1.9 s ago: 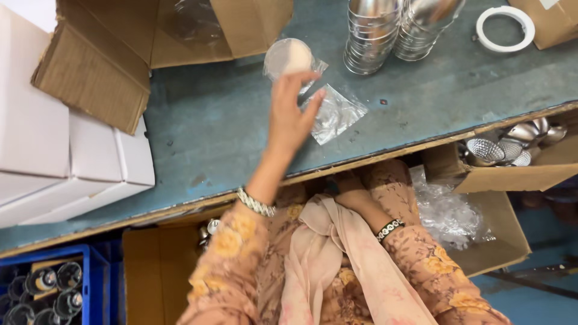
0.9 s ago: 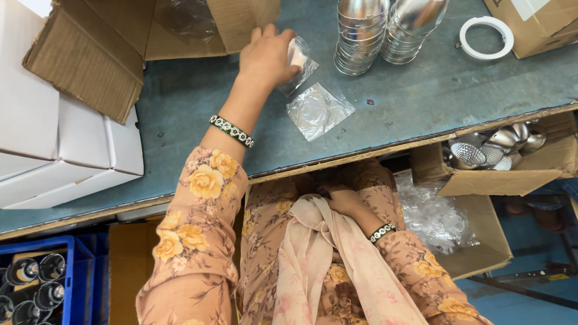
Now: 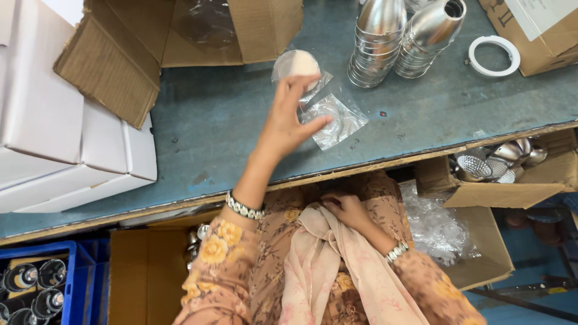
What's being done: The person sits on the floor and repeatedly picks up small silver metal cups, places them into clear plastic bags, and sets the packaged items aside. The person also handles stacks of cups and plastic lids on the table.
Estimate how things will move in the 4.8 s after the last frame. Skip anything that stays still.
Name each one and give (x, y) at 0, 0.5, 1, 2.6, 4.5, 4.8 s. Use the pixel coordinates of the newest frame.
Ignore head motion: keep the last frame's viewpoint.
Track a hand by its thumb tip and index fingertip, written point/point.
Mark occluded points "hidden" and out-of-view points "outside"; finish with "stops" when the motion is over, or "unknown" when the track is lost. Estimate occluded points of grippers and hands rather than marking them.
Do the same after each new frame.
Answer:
clear round lens disc: (307, 97) (334, 125) (329, 129) (297, 125) (305, 118) (313, 116)
silver reflector cup: (381, 15) hidden hidden (357, 22) hidden (357, 118)
left hand: (328, 120)/(317, 76) (333, 158)/(332, 102) (334, 157)/(327, 100) (296, 123)/(296, 94) (310, 128)/(300, 91) (324, 139)/(313, 94)
right hand: (326, 204)/(324, 197) (364, 130)/(356, 127) (361, 125)/(353, 130) (342, 30)/(366, 13) unknown

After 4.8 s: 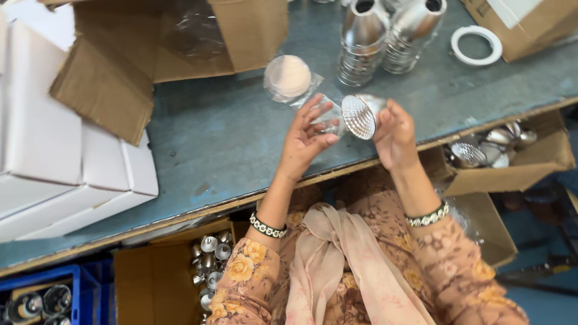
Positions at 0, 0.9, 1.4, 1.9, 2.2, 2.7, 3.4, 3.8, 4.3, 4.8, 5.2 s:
clear round lens disc: (321, 117) (340, 113) (339, 114) (337, 116) (339, 115) (334, 121) (348, 130) (346, 131) (339, 129) stops
silver reflector cup: (364, 116) (355, 112) (353, 113) (350, 115) (352, 114) (337, 121) (349, 122) (347, 124) (340, 126) stops
left hand: (334, 139)/(317, 96) (346, 136)/(335, 93) (345, 136)/(336, 94) (345, 139)/(336, 95) (346, 139)/(338, 94) (348, 146)/(348, 108) (346, 139)/(342, 105) (347, 139)/(343, 105) (343, 132)/(343, 115) (345, 137)/(348, 121) (344, 133)/(345, 120)
right hand: (388, 110)/(382, 106) (355, 134)/(363, 98) (351, 135)/(359, 99) (351, 138)/(358, 102) (352, 137)/(359, 102) (350, 132)/(351, 102) (354, 134)/(356, 122) (355, 135)/(358, 128) (353, 137)/(358, 117) (353, 136)/(355, 124) (352, 132)/(353, 124)

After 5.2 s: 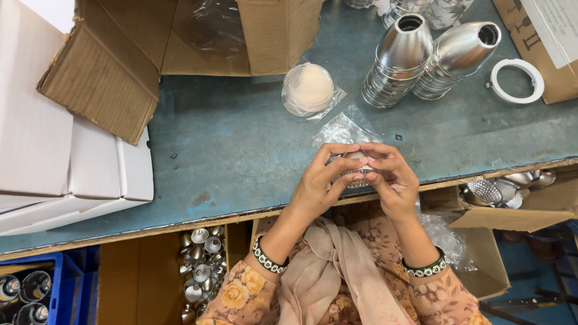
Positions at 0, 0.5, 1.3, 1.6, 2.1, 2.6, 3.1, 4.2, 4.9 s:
clear round lens disc: (356, 170) (383, 178) (524, 195) hidden hidden hidden hidden hidden hidden
silver reflector cup: (357, 166) (379, 175) (524, 195) (516, 185) hidden hidden hidden hidden hidden
clear round lens disc: (308, 86) (308, 86) (308, 86) (308, 86) (308, 86) (308, 86) (320, 92) (322, 100) (319, 99)
left hand: (359, 176)/(363, 162) (339, 167)/(332, 133) (345, 176)/(348, 164) (349, 178)/(351, 166) (333, 167)/(337, 169) (329, 153)/(318, 141) (336, 112)/(327, 70) (331, 119)/(330, 87) (328, 114)/(341, 86)
right hand: (368, 174)/(370, 165) (410, 172)/(394, 154) (536, 199)/(529, 194) (535, 188)/(531, 185) (510, 212)/(493, 222) (397, 143)/(394, 155) (402, 146)/(399, 159) (401, 151)/(400, 163) (401, 152)/(400, 164)

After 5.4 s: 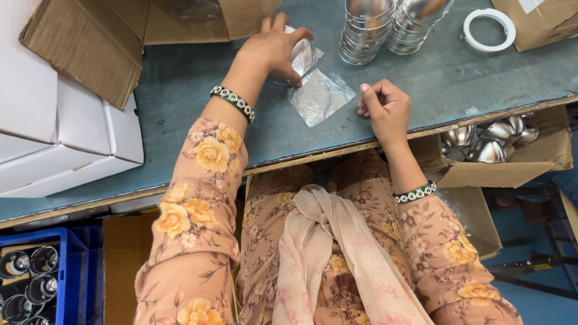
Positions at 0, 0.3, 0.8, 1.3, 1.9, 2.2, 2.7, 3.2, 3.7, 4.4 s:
clear round lens disc: (293, 51) (293, 51) (293, 46) (292, 53) (291, 61) (289, 69) (290, 77) (291, 75) (293, 73) hidden
left hand: (295, 87)/(311, 35) (295, 81)/(307, 36) (291, 76)/(305, 31) (286, 80)/(297, 42) (287, 91)/(303, 50) (287, 96)/(300, 59) (276, 103)/(305, 63) (281, 102)/(305, 63) (284, 103)/(304, 51) (271, 50)/(252, 21)
right hand: (364, 85)/(364, 98) (365, 85)/(364, 98) (361, 87)/(362, 101) (358, 91)/(359, 104) (357, 94)/(359, 107) (356, 94)/(359, 108) (357, 94)/(359, 108) (359, 94)/(361, 109) (365, 98)/(366, 112) (368, 117)/(372, 131)

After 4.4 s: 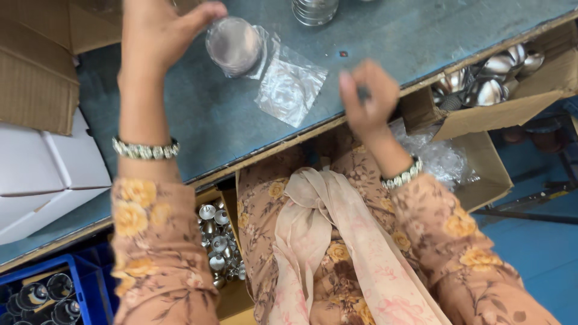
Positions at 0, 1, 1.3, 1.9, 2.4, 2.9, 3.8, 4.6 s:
clear round lens disc: hidden (178, 73) (180, 70) (177, 82) (182, 91) (188, 103) (257, 74) (262, 73)
silver reflector cup: hidden outside outside outside outside outside (295, 61) (289, 72)
left hand: (210, 27)/outside (179, 75)/(159, 56) (182, 77)/(160, 53) (196, 102)/(157, 60) (192, 107)/(162, 66) (193, 118)/(164, 73) (277, 99)/(246, 48) (278, 106)/(255, 52)
right hand: (336, 84)/(345, 99) (323, 75)/(328, 67) (316, 81)/(320, 72) (297, 146)/(293, 141) outside unknown

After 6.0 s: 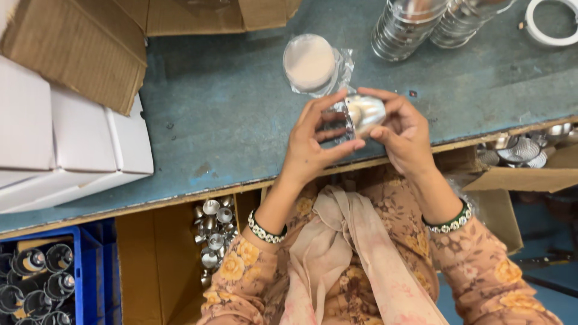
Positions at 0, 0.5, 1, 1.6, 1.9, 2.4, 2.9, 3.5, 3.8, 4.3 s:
clear round lens disc: (349, 116) (370, 123) (391, 118) (391, 116) (391, 127) (396, 118) (368, 107) (377, 124) stops
silver reflector cup: (366, 116) (372, 123) (392, 117) (391, 113) (391, 123) (396, 117) (380, 115) (377, 125) stops
left hand: (361, 146)/(344, 92) (373, 145)/(388, 115) (384, 135)/(410, 113) (379, 127)/(371, 89) (381, 135)/(379, 95) (387, 135)/(380, 89) (367, 116)/(366, 88) (370, 115)/(375, 93) (376, 123)/(372, 95) (374, 126)/(373, 103)
right hand: (377, 129)/(382, 115) (383, 140)/(391, 99) (389, 120)/(402, 91) (400, 120)/(406, 90) (402, 124)/(403, 101) (411, 106)/(411, 89) (406, 112)/(410, 100) (387, 117)/(390, 99) (393, 112)/(397, 99) (384, 120)/(392, 105)

